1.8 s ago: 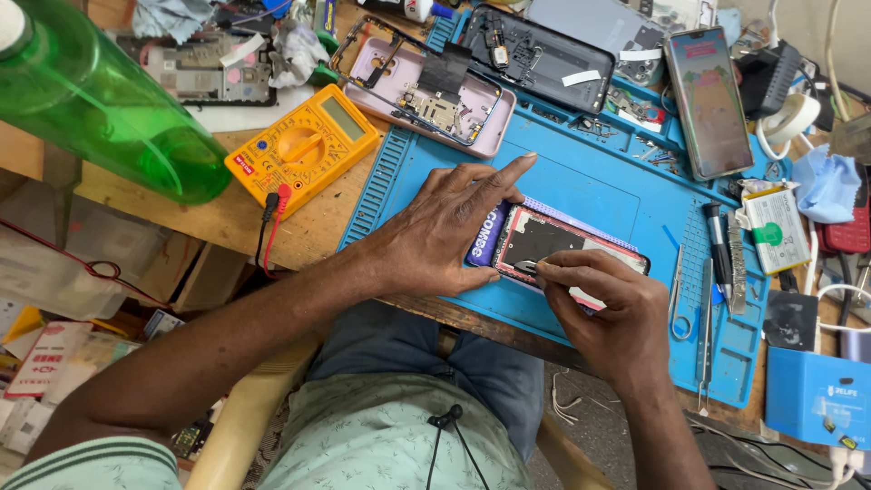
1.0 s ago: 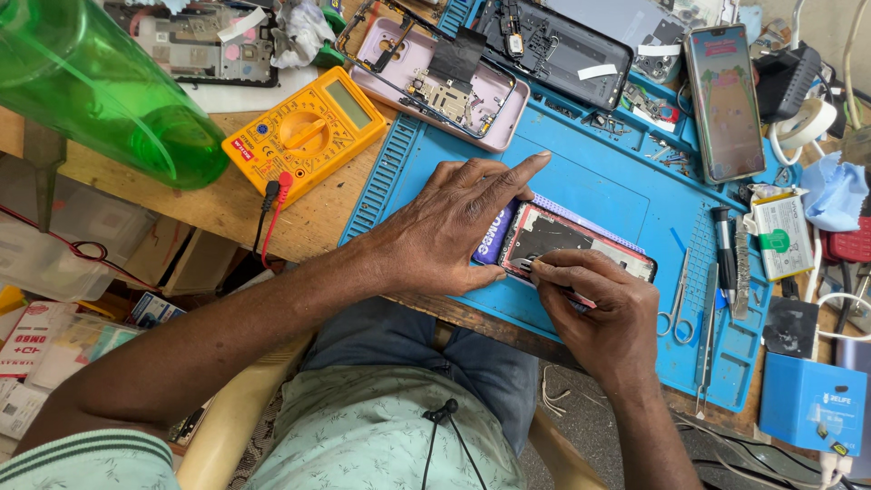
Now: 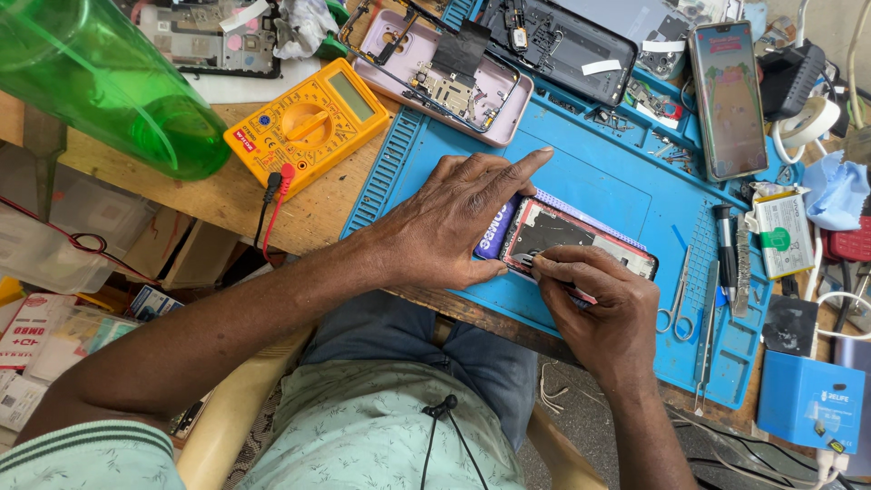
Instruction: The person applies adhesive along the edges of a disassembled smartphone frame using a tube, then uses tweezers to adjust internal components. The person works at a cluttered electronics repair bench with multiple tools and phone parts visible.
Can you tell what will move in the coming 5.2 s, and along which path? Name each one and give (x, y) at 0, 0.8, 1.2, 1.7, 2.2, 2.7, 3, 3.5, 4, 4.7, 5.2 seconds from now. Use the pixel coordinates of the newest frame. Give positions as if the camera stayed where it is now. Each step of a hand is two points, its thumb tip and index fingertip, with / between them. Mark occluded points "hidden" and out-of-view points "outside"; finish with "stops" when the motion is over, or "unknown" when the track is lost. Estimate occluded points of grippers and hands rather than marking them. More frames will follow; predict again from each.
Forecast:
short red adhesive backing strip: (512, 231) (512, 231) (512, 231) (512, 231) (512, 231) (512, 231) (512, 231) (512, 231) (512, 231) (513, 231) (523, 264)
right hand: (541, 275)/(535, 259) (538, 272)/(535, 257) (538, 271)/(535, 257) (543, 265)/(538, 256) (538, 270)/(536, 257) (537, 269)/(536, 256) (536, 269)/(534, 256) (535, 268)/(532, 254) (532, 266)/(534, 252) (521, 255)/(526, 247) (567, 221)/(575, 215)

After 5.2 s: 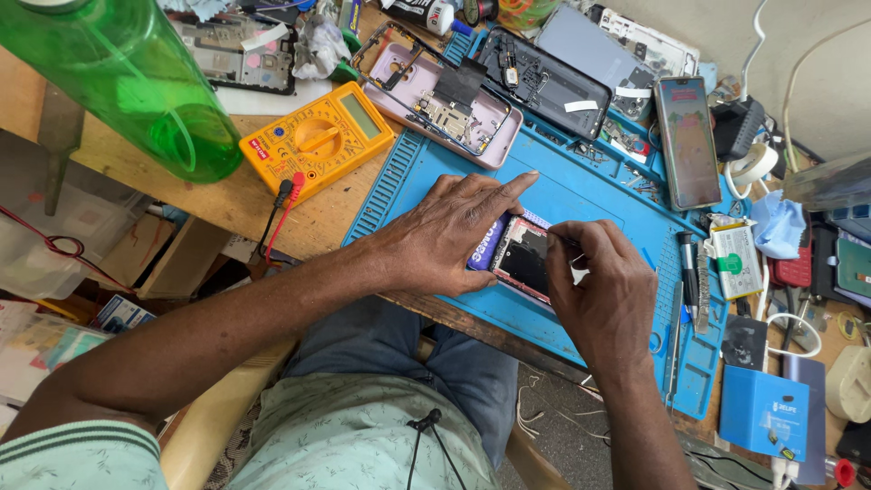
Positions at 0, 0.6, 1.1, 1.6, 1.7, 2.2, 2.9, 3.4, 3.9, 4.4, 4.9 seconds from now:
small loose scalpel blade: hidden hidden (590, 311) (648, 348) (640, 348) (645, 311) (633, 276) (626, 269) stops
short red adhesive backing strip: (512, 277) (530, 324) hidden hidden hidden hidden hidden hidden hidden hidden hidden
left hand: (493, 283)/(528, 174) (513, 341)/(531, 304) (384, 176)/(428, 126) (479, 296)/(520, 179) (480, 293)/(519, 175) (486, 296)/(518, 174) (485, 303)/(515, 177) (489, 302)/(514, 179) (489, 304)/(510, 179) (496, 305)/(525, 178) (595, 332)/(587, 259)
right hand: (551, 239)/(558, 234) (549, 332)/(550, 323) (597, 327)/(601, 301) (644, 364)/(662, 348) (638, 364)/(655, 348) (648, 325)/(661, 303) (644, 284)/(647, 274) (637, 275)/(638, 265) stops

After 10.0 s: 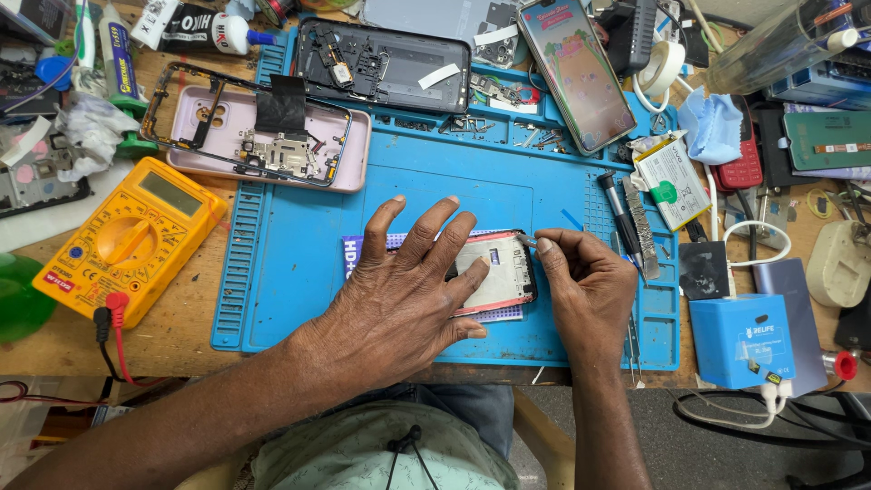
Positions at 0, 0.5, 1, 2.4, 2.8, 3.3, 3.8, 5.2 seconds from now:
small loose scalpel blade: (529, 242) (533, 247) (523, 245) (520, 239) (519, 238) (518, 239) (524, 243) (547, 250)
right hand: (544, 243)/(544, 235) (542, 259)/(545, 245) (532, 263)/(534, 249) (527, 256)/(531, 242) (528, 258)/(530, 243) (528, 257)/(528, 240) (534, 260)/(533, 244) (563, 250)/(566, 235)

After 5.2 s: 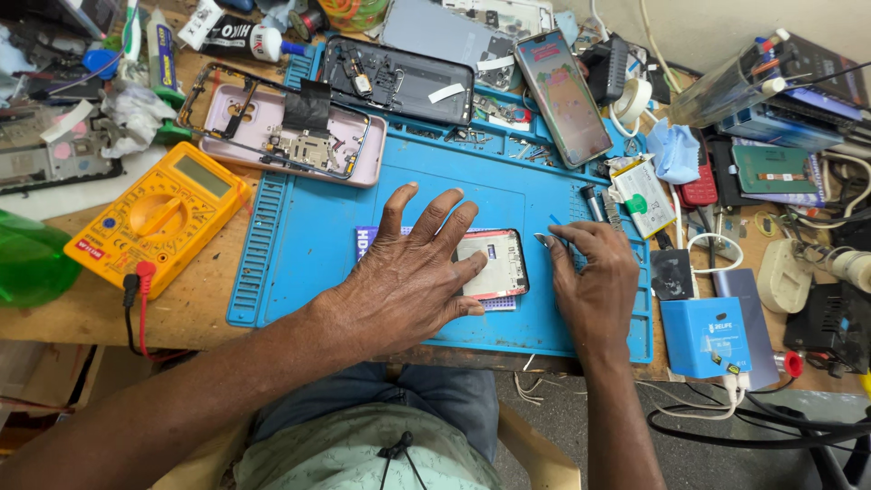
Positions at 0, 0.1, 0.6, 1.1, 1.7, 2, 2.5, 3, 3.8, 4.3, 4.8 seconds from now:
long metal-handled scalpel: hidden hidden (639, 318) (641, 246) (621, 224) (619, 224) (616, 222) (613, 222) (601, 228) (613, 249) (641, 286)
thin red adhesive backing strip: (483, 234) (483, 234) (483, 234) (483, 234) (483, 234) (483, 234) (483, 234) (483, 234) (483, 234) (483, 234) (502, 235)
left hand: (482, 312)/(480, 253) (480, 310)/(480, 255) (484, 301)/(472, 271) (483, 302)/(484, 266) (481, 299)/(484, 261) (481, 298)/(484, 261) (483, 298)/(483, 261) (482, 299)/(483, 260) (478, 299)/(482, 263) (476, 264)/(480, 247) (504, 262)/(505, 250)
right hand: (556, 238)/(559, 224) (583, 240)/(590, 226) (630, 295)/(638, 283) (606, 242)/(649, 225) (591, 220)/(628, 210) (589, 220)/(627, 211) (585, 221)/(623, 209) (580, 223)/(619, 212) (576, 223)/(609, 206) (584, 216)/(618, 199) (586, 221)/(617, 199)

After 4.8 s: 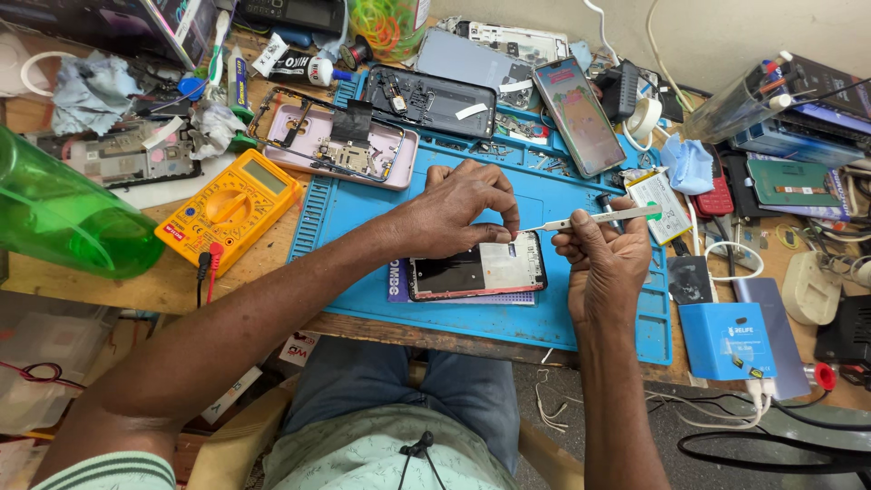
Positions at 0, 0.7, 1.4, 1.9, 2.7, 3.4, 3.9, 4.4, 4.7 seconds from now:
phone frame with red-taped edges: (476, 267) (476, 267) (467, 257) (466, 260) (463, 260) (467, 263) (467, 263) (461, 265) (447, 260)
long metal-handled scalpel: (600, 218) (598, 275) stops
thin red adhesive backing strip: (509, 234) (483, 229) (449, 215) (395, 211) (316, 172) hidden hidden hidden hidden
left hand: (508, 249)/(508, 239) (495, 228)/(490, 219) (462, 205)/(456, 199) (385, 189)/(378, 189) (308, 164)/(300, 164) (264, 196)/(297, 135) (394, 305)/(394, 208) (408, 306)/(405, 210) (395, 298)/(393, 204)
right hand: (581, 213)/(610, 197) (574, 291)/(608, 222) (528, 294)/(532, 186) (526, 297)/(531, 188) (527, 298)/(529, 188) (559, 294)/(587, 203) (607, 287)/(615, 268) (583, 304)/(587, 277) (570, 315)/(572, 288)

